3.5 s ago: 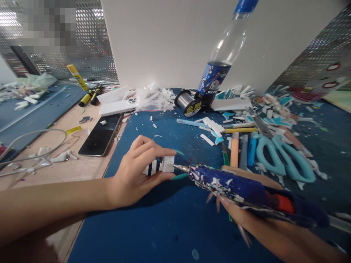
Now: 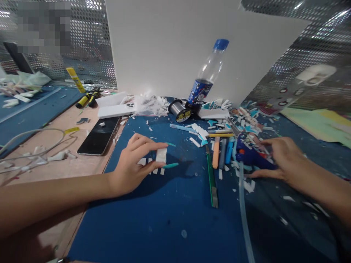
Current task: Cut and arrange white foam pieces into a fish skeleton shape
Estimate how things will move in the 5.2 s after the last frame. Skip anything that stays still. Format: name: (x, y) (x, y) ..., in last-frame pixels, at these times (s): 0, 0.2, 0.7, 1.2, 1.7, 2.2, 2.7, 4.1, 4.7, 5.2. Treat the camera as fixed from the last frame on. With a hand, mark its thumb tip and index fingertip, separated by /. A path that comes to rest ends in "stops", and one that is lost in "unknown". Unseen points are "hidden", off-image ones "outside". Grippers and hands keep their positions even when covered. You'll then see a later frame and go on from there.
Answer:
square white foam piece: (161, 156) (162, 158) (159, 170) (164, 168) (180, 167) stops
green utility knife: (212, 177) (212, 177) (212, 177) (212, 177) (212, 177) (212, 177) (212, 177) (212, 177) (212, 177) (196, 152)
left hand: (167, 161)/(167, 146) (168, 163)/(169, 148) (168, 180)/(173, 149) (171, 178)/(172, 145) (172, 233)/(172, 209) (171, 212)/(174, 192) (154, 182)/(161, 157) (156, 178)/(160, 157) (158, 181)/(161, 157) (160, 180)/(159, 154)
right hand: (245, 159)/(262, 140) (264, 159)/(265, 136) (169, 148)/(174, 172) (166, 153)/(180, 172) (180, 159)/(193, 173) (184, 157)/(193, 167) (187, 179)/(187, 163) (186, 173)/(187, 175) (177, 171)/(182, 168) (183, 170)/(185, 169)

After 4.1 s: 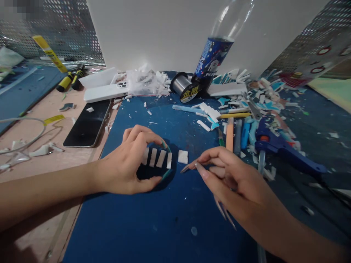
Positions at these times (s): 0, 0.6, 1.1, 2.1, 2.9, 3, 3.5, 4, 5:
short white foam strip: (169, 160) (170, 161) (170, 161) (167, 162) (167, 161) (167, 162) (170, 158) (173, 153) (173, 153)
green utility knife: (221, 141) (221, 141) (213, 139) (214, 141) (214, 143) (209, 133) (209, 133) (209, 133) hidden
left hand: (159, 171)/(163, 147) (161, 174)/(164, 147) (164, 174)/(161, 143) (160, 167)/(164, 144) (163, 168)/(164, 144) (163, 168)/(164, 144) (163, 165)/(166, 142) (167, 167)/(176, 139) (164, 163)/(173, 138)
right hand: (198, 165)/(197, 167) (185, 164)/(190, 157) (192, 161)/(194, 159) (201, 161)/(197, 163) (181, 170)/(186, 159) (182, 168)/(186, 158) (191, 157)/(187, 149) (193, 153)/(187, 144) (194, 153)/(189, 144)

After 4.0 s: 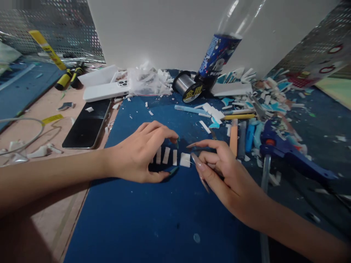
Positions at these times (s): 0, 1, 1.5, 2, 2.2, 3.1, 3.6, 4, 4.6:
left hand: (169, 171)/(178, 142) (165, 167)/(176, 141) (168, 166)/(175, 141) (169, 167)/(176, 143) (169, 167)/(176, 144) (169, 166)/(178, 149) (169, 168)/(177, 151) (165, 175)/(178, 163) (165, 173)/(175, 162)

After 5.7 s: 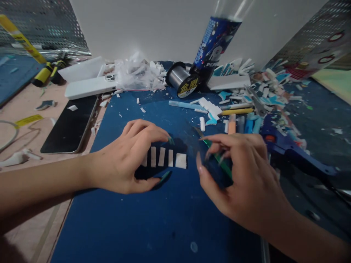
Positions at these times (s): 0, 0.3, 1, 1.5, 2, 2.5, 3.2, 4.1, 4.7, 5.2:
green utility knife: (221, 161) (212, 154) stops
left hand: (158, 172)/(169, 143) (152, 174)/(160, 140) (151, 170)/(159, 142) (146, 179)/(158, 143) (144, 173)/(154, 145) (144, 173)/(155, 145) (149, 174)/(158, 142) (153, 169)/(159, 146) (152, 168)/(159, 146) (159, 173)/(165, 141)
right hand: (202, 162)/(205, 144) (190, 175)/(190, 145) (192, 174)/(191, 142) (185, 174)/(189, 142) (175, 170)/(174, 147) (177, 171)/(176, 147) (187, 174)/(185, 145) (185, 172)/(183, 146) (184, 171)/(184, 146) (187, 173)/(188, 145)

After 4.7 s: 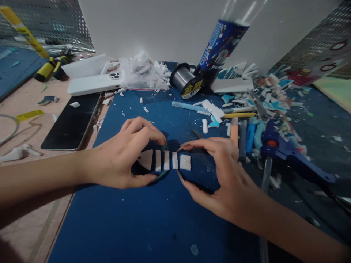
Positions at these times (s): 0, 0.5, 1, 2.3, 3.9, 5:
blue hot glue gun: (290, 151) (290, 151) (290, 151) (290, 151) (278, 152) hidden
left hand: (155, 169)/(163, 147) (161, 174)/(169, 142) (164, 171)/(171, 146) (148, 136)/(151, 133) (242, 123)/(242, 113) (203, 120)/(213, 108)
right hand: (187, 173)/(187, 148) (190, 175)/(192, 147) (191, 174)/(193, 147) (214, 173)/(222, 187) (299, 166)/(300, 146) outside/(349, 185)

